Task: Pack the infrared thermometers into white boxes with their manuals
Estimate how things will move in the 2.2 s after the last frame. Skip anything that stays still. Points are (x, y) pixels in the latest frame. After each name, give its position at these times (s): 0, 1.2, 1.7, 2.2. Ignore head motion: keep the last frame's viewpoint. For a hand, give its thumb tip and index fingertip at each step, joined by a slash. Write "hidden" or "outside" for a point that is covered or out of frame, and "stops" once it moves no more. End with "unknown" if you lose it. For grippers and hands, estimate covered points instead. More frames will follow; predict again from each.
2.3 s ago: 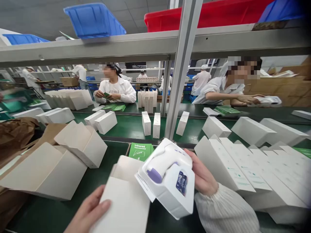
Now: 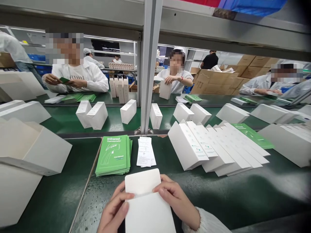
white cardboard box: (148, 208) (153, 216) (152, 202) (95, 111)
right hand: (159, 190)/(155, 196) (163, 199)/(161, 197) (164, 185)/(163, 182) (162, 165)/(160, 165)

